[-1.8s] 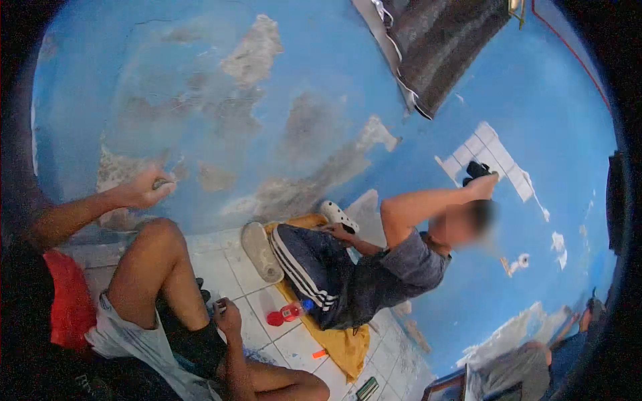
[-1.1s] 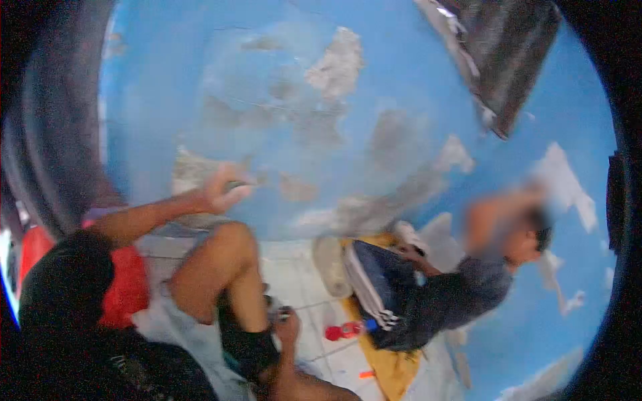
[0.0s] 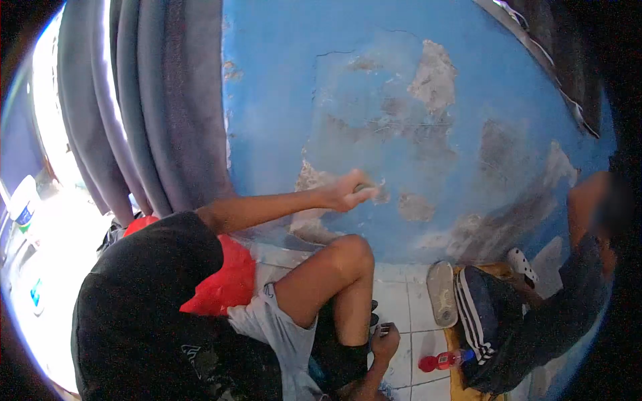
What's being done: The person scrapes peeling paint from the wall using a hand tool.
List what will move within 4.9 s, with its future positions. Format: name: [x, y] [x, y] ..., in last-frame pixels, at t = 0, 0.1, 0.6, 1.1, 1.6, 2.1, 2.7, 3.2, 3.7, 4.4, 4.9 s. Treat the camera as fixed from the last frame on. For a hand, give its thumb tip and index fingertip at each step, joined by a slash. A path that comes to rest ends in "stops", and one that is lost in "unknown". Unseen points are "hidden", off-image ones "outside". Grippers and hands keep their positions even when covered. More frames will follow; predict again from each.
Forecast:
paint scraper with dark green handle: [364, 187] [363, 185] [364, 183] [347, 193] [321, 214] [325, 136] [338, 180] [337, 183] [348, 176] [355, 177] [360, 180]
left hand: [373, 190]/[365, 192] [371, 195]/[372, 194] [376, 183]/[372, 193] [357, 191]/[347, 199] [325, 214]/[327, 214] [333, 141]/[331, 146] [343, 187]/[346, 181] [345, 191]/[352, 183] [359, 188]/[361, 187] [367, 185]/[361, 190] [371, 193]/[378, 193]
right hand: [379, 326]/[384, 327] [379, 324]/[384, 325] [387, 336]/[396, 334] [397, 345]/[409, 341] [388, 339]/[400, 337] [413, 339]/[432, 340] [404, 337]/[411, 338] [401, 339]/[411, 339] [396, 334]/[404, 332] [397, 340]/[404, 341] [399, 336]/[406, 336]

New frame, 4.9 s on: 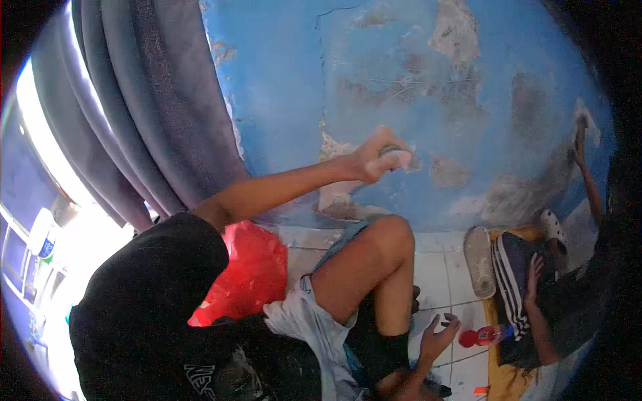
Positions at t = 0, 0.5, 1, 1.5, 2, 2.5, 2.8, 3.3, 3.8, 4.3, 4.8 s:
paint scraper with dark green handle: [392, 152] [396, 150] [396, 162] [374, 220] [386, 202] [391, 183] [374, 153] [348, 147] [393, 156] [403, 158] [405, 161]
left hand: [407, 168]/[413, 166] [412, 171]/[406, 170] [402, 172]/[396, 163] [384, 233]/[377, 225] [399, 203]/[382, 206] [407, 188]/[392, 192] [392, 152]/[378, 160] [368, 143]/[360, 149] [410, 158]/[407, 157] [420, 162]/[402, 166] [417, 162]/[414, 162]
right hand: [441, 316]/[448, 316] [440, 315]/[448, 313] [440, 317]/[447, 315] [438, 322]/[446, 321] [433, 307]/[442, 306] [433, 299]/[442, 296] [314, 246]/[328, 230] [383, 228]/[400, 208] [415, 293]/[433, 281] [417, 307]/[430, 302] [416, 309]/[426, 306]

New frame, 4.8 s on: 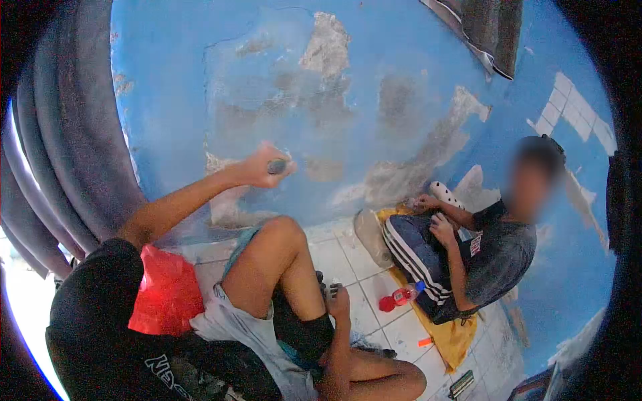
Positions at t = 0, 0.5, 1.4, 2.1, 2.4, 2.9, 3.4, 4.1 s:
paint scraper with dark green handle: [277, 166] [287, 179] [277, 159] [288, 177] [291, 183] [253, 193] [266, 169] [271, 163]
left hand: [287, 165]/[285, 166] [293, 180]/[284, 182] [290, 168]/[278, 171] [298, 176]/[287, 179] [295, 187]/[285, 183] [264, 198]/[253, 202] [272, 177]/[270, 172] [289, 163]/[274, 169]

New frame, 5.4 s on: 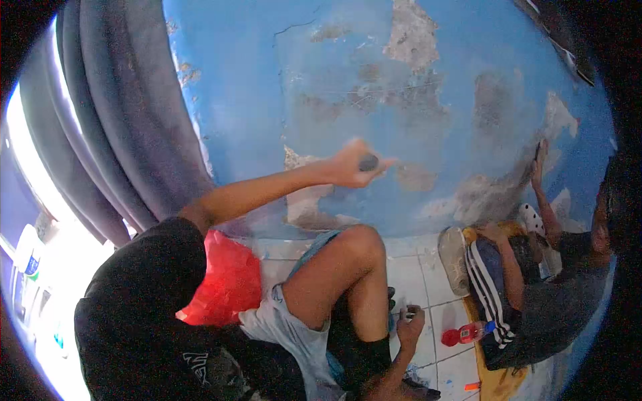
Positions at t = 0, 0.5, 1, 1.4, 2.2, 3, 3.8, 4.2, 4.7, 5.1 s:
paint scraper with dark green handle: [368, 162] [366, 177] [371, 173] [369, 166] [373, 163] [364, 150] [376, 166] [370, 139] [380, 210] [421, 307]
left hand: [386, 168]/[376, 173] [387, 179]/[380, 183] [389, 177]/[370, 181] [386, 171]/[375, 174] [393, 166]/[377, 174] [385, 152]/[380, 160] [392, 164]/[377, 170] [388, 139]/[370, 152] [393, 212]/[390, 211] [435, 304]/[440, 295]

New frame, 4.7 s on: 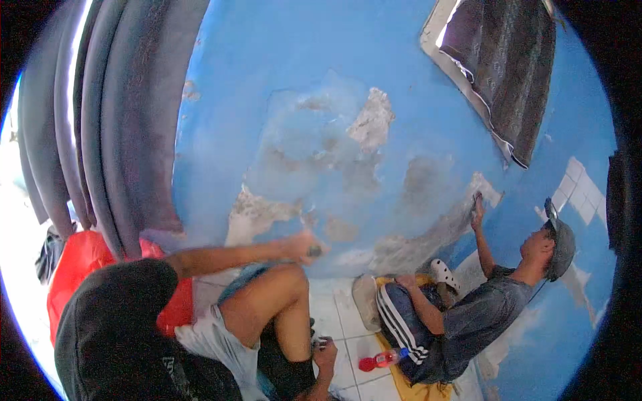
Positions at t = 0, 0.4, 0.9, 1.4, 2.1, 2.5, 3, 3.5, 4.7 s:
paint scraper with dark green handle: [314, 251] [343, 329] [343, 287] [324, 195] [304, 206] [300, 173] [323, 192] [318, 196] [319, 210]
left hand: [325, 253]/[321, 253] [355, 327]/[359, 321] [342, 307]/[335, 306] [334, 196]/[328, 195] [323, 212]/[315, 209] [305, 178]/[301, 185] [341, 201]/[333, 204] [332, 191]/[326, 196] [329, 210]/[322, 213]
right hand: [316, 341]/[321, 339] [323, 337]/[334, 331] [325, 320]/[343, 316] [319, 325]/[330, 322] [323, 328]/[332, 326] [321, 327]/[330, 325] [320, 329]/[327, 327] [318, 330]/[327, 327] [319, 334]/[327, 332]

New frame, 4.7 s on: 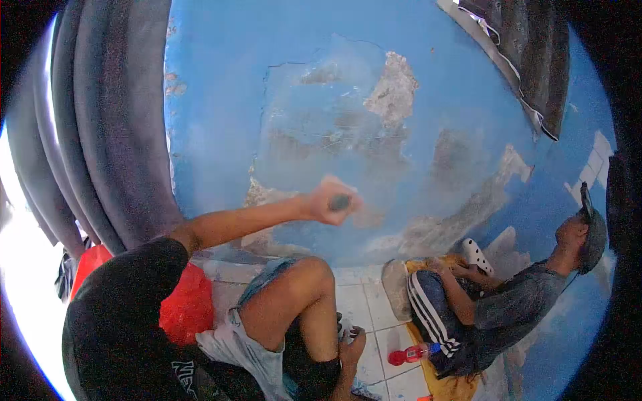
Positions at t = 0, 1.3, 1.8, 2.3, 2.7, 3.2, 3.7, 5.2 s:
paint scraper with dark green handle: [339, 203] [324, 193] [336, 197] [335, 207] [325, 202] [330, 197] [320, 206] [343, 186]
left hand: [350, 201]/[342, 205] [353, 197]/[343, 203] [350, 196]/[340, 199] [346, 207]/[342, 208] [339, 208]/[342, 207] [343, 197]/[341, 196] [351, 210]/[347, 210] [368, 190]/[351, 195]

